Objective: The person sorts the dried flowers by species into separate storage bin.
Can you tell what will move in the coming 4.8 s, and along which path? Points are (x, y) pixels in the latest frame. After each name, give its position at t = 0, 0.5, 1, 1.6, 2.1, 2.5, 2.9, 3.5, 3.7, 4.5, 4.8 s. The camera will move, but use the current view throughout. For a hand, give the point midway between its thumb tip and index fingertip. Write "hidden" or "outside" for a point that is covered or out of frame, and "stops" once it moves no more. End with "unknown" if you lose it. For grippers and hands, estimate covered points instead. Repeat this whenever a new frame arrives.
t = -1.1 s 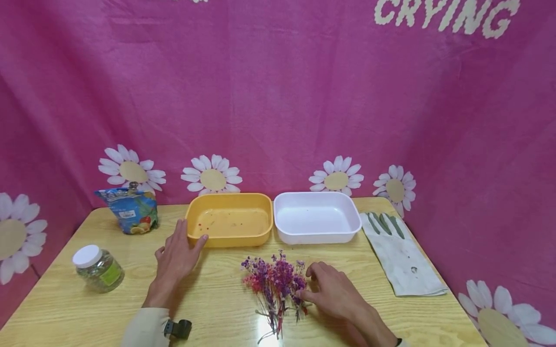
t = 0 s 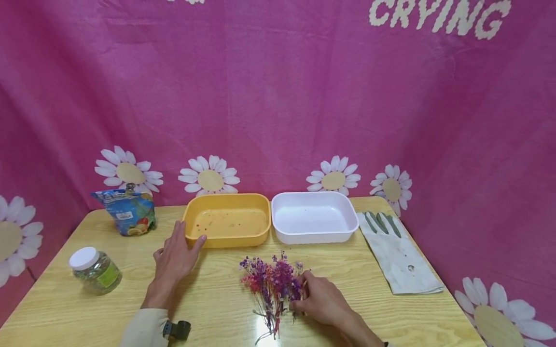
small purple dried flower sprig: (295, 286) (301, 280) (302, 270) (302, 267) (305, 261) (309, 261) (310, 265) (314, 272) (315, 274) (316, 277) (318, 272)
right hand: (297, 292) (303, 282) (307, 271) (308, 278) (312, 269) (313, 265) (317, 273) (319, 280) (322, 282) stops

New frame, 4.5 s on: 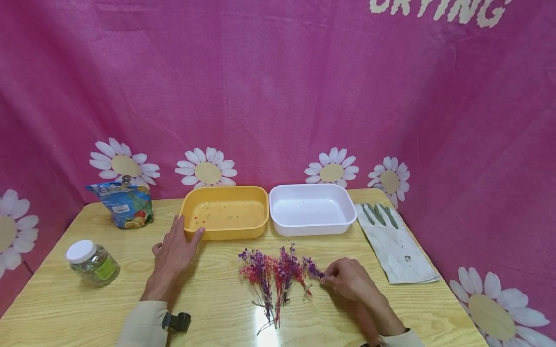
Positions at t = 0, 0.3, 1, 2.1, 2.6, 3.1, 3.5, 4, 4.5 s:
small purple dried flower sprig: (314, 269) (316, 264) (315, 252) (297, 229) (276, 207) (261, 197) (246, 217) stops
right hand: (324, 277) (323, 276) (319, 261) (302, 237) (281, 217) (267, 205) (263, 203) (273, 205) (284, 222)

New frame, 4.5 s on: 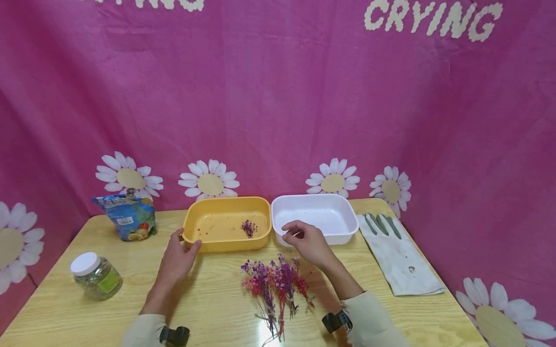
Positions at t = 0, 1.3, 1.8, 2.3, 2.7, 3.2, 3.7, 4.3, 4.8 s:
purple dried flower sprig: (285, 277) (285, 277) (285, 276) (285, 274) (285, 270) (287, 268) (293, 260) (295, 253) (294, 235)
right hand: (286, 231) (298, 282) (294, 288) (294, 286) (296, 281) (298, 279) (301, 274) (301, 272) (300, 253)

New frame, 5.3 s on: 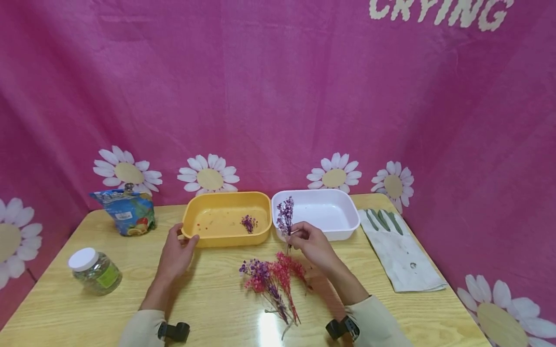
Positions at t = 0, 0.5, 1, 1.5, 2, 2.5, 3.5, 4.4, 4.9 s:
purple dried flower sprig: (286, 218) (271, 207) (262, 201) (253, 216) stops
right hand: (291, 233) (277, 220) (270, 213) (264, 209) (273, 212) (278, 229) (282, 268) (279, 297) (281, 298)

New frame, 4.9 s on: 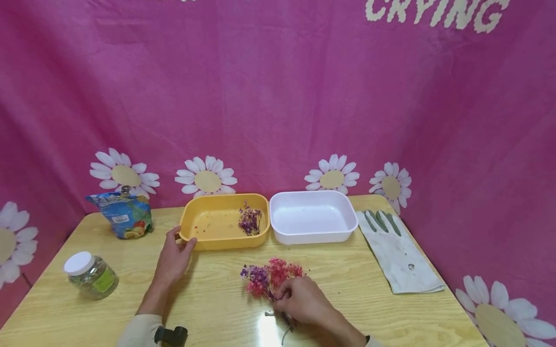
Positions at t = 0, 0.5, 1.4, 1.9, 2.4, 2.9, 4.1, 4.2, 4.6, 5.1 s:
purple dried flower sprig: (261, 280) (269, 268) (258, 275) (257, 269) (266, 264) (265, 260) (265, 216) (265, 212) (263, 205) (255, 197)
right hand: (279, 300) (281, 289) (282, 302) (280, 287) (284, 297) (283, 291) (277, 243) (276, 239) (271, 229) (264, 216)

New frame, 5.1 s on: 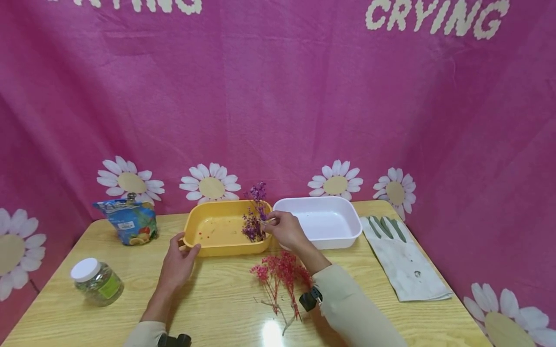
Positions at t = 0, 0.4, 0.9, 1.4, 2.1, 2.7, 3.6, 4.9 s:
purple dried flower sprig: (259, 202) (252, 207) (231, 228) stops
left hand: (197, 235) (198, 234) (198, 234) (197, 235) (197, 234) (194, 231) (217, 232) (270, 272)
right hand: (267, 221) (262, 220) (268, 221) (275, 232) (288, 245) (307, 240) (342, 225) (355, 227)

